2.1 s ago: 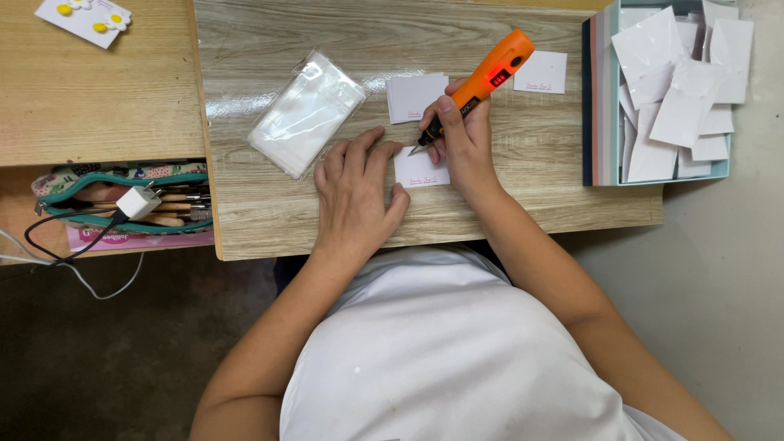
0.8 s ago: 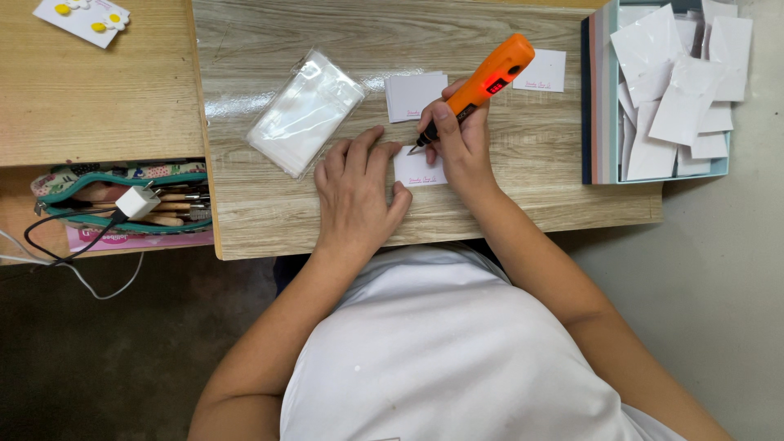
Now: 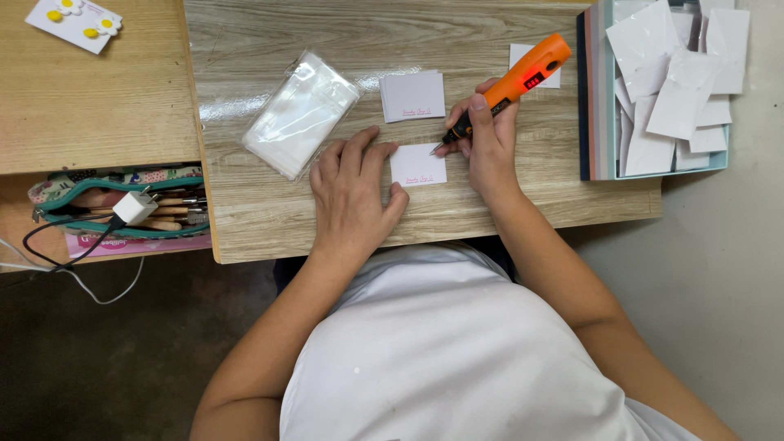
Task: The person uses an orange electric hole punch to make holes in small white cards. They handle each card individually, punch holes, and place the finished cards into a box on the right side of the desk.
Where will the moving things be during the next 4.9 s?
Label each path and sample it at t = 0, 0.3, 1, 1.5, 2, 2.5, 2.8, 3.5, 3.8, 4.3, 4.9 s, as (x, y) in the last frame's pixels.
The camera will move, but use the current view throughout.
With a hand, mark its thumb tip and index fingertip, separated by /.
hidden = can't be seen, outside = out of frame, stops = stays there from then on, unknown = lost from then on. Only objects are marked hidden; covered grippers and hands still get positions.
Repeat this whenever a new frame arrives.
orange electric hole punch: (508, 88) (508, 88) (507, 89) (506, 90) (507, 90) (511, 88) (501, 94) (434, 169) stops
left hand: (395, 190)/(391, 148) (395, 190)/(391, 148) (395, 189)/(391, 149) (396, 188)/(391, 148) (396, 188)/(392, 148) (395, 186)/(391, 148) (405, 175)/(395, 136) (427, 137)/(431, 115) (423, 135)/(438, 117) (422, 136)/(435, 119) (421, 137)/(431, 116)
right hand: (479, 96)/(480, 94) (477, 97)/(480, 94) (476, 97)/(479, 94) (474, 99)/(479, 95) (471, 102)/(478, 96) (487, 94)/(485, 84) (512, 92)/(477, 82) (424, 183)/(422, 164) stops

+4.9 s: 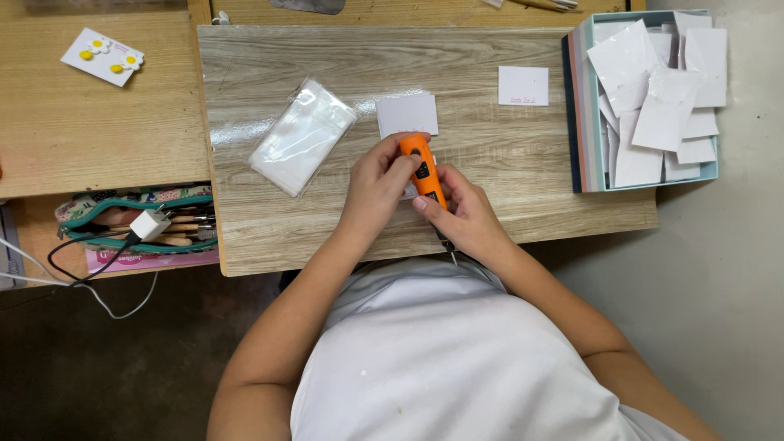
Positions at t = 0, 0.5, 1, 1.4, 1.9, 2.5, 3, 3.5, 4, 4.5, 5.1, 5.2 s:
orange electric hole punch: (429, 187) (427, 190) (431, 182) (434, 178) (441, 178) (471, 174) (473, 176) (471, 176) (461, 178) (458, 182) (462, 174) (462, 175)
small white card with pink lettering: (410, 191) (410, 191) (404, 182) (408, 181) (410, 180) (411, 187) (408, 191) (399, 204) stops
left hand: (415, 154)/(425, 135) (406, 167)/(405, 139) (407, 200)/(398, 155) (421, 216)/(407, 157) (412, 204)/(400, 160) (394, 206)/(383, 172) (401, 213)/(375, 179) (393, 224)/(374, 179) (392, 226)/(368, 187) (392, 224)/(367, 190) (389, 223)/(380, 185) (390, 223)/(382, 187)
right hand: (418, 198)/(420, 181) (418, 202)/(424, 173) (423, 193)/(431, 162) (425, 187)/(434, 151) (436, 185)/(444, 149) (465, 178)/(471, 147) (467, 180)/(467, 147) (466, 181)/(464, 148) (455, 181)/(452, 149) (454, 186)/(448, 152) (465, 176)/(443, 144) (462, 177)/(443, 145)

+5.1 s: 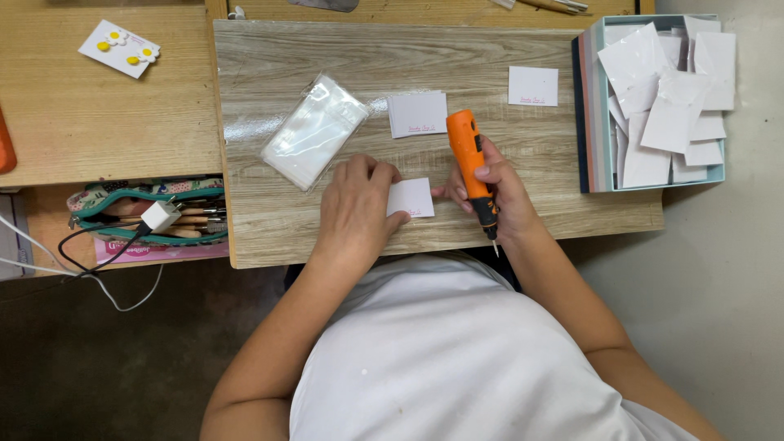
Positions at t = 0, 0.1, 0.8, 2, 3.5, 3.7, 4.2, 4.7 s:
orange electric hole punch: (473, 170) (472, 171) (477, 180) (471, 185) (506, 232) stops
small white card with pink lettering: (409, 198) (411, 198) (412, 173) (413, 167) (426, 172) stops
left hand: (399, 218)/(391, 180) (399, 218)/(393, 182) (401, 170)/(400, 163) (398, 171)/(403, 163) (413, 179)/(409, 163) stops
right hand: (475, 172)/(454, 141) (473, 173)/(454, 142) (484, 143)/(454, 139) (479, 153)/(454, 138) (426, 191)/(441, 184) (426, 186)/(440, 183) stops

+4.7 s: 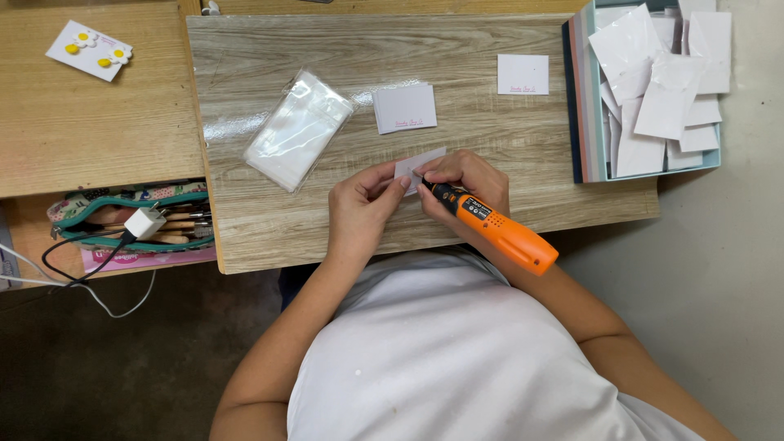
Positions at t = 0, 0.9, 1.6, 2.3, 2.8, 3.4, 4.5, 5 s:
orange electric hole punch: (495, 228) (492, 227) (493, 227) (494, 226) (497, 229) (515, 144) (423, 180) (424, 179)
small white card with pink lettering: (418, 169) (417, 167) (416, 166) (416, 166) (417, 169) (402, 180) hidden hidden
left hand: (404, 178)/(403, 160) (407, 179)/(407, 161) (403, 178)/(402, 167) (400, 177)/(401, 165) (400, 176)/(402, 166) (383, 182)/(385, 162) (415, 146)/(435, 134) (416, 148)/(436, 138)
right hand: (416, 181)/(429, 179) (416, 182)/(429, 180) (417, 182)/(431, 181) (417, 182)/(430, 180) (419, 184)/(433, 182) (453, 176)/(474, 138) (410, 196)/(408, 180) (413, 198)/(410, 177)

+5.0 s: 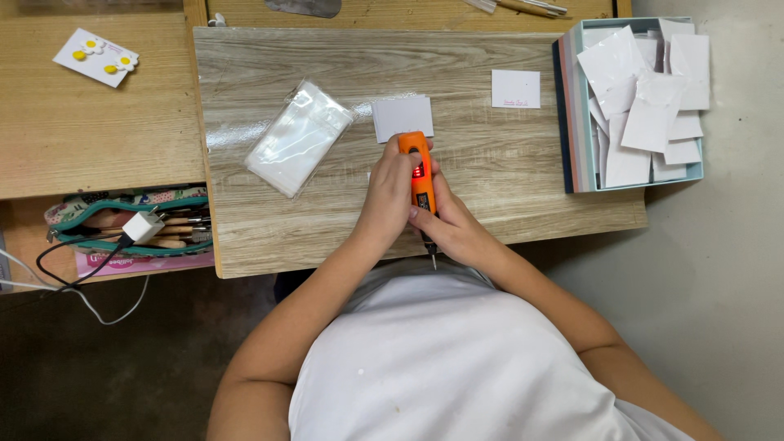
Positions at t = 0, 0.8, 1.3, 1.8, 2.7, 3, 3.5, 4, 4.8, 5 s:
orange electric hole punch: (421, 186) (433, 174) (506, 142) (525, 136) (536, 135) stops
small white card with pink lettering: hidden (406, 184) (406, 184) (406, 184) (406, 184) (406, 184) (406, 184) (391, 188) stops
left hand: (414, 156)/(432, 147) (409, 155)/(410, 122) (424, 176)/(421, 144) (497, 206)/(510, 160) (515, 217)/(538, 146) (512, 216)/(532, 148) (470, 205)/(484, 147) (380, 210)/(358, 158) (379, 208)/(363, 174) (378, 207)/(362, 174)
right hand: (410, 205)/(408, 184) (423, 202)/(427, 165) (503, 158)/(521, 125) (518, 155)/(545, 116) (534, 153)/(555, 130) (528, 161)/(548, 133) (494, 166)/(497, 149) (409, 205)/(406, 164) stops

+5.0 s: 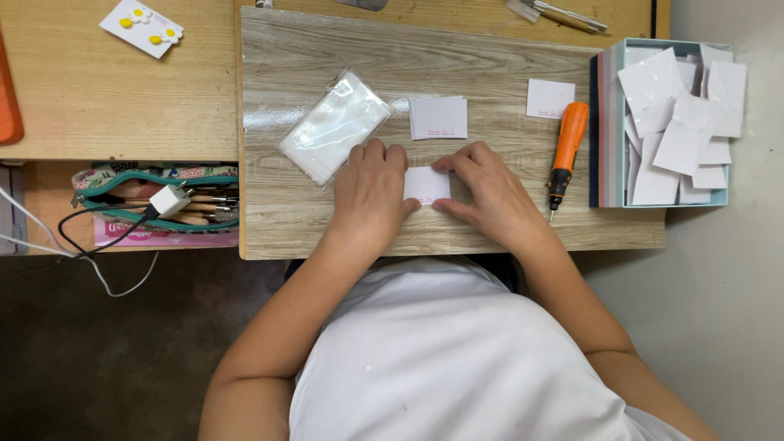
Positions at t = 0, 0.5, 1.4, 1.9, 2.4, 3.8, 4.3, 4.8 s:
left hand: (409, 203)/(398, 168) (408, 204)/(397, 171) (420, 184)/(414, 179) (423, 185)/(419, 179) (428, 185)/(423, 180) (467, 137)/(476, 108) outside/(559, 4) (550, 4)/(557, 6)
right hand: (437, 205)/(437, 169) (438, 207)/(437, 166) (449, 185)/(449, 174) (451, 188)/(452, 186) (460, 178)/(463, 179) (482, 137)/(485, 112) (573, 26)/(570, 18) (579, 39)/(574, 32)

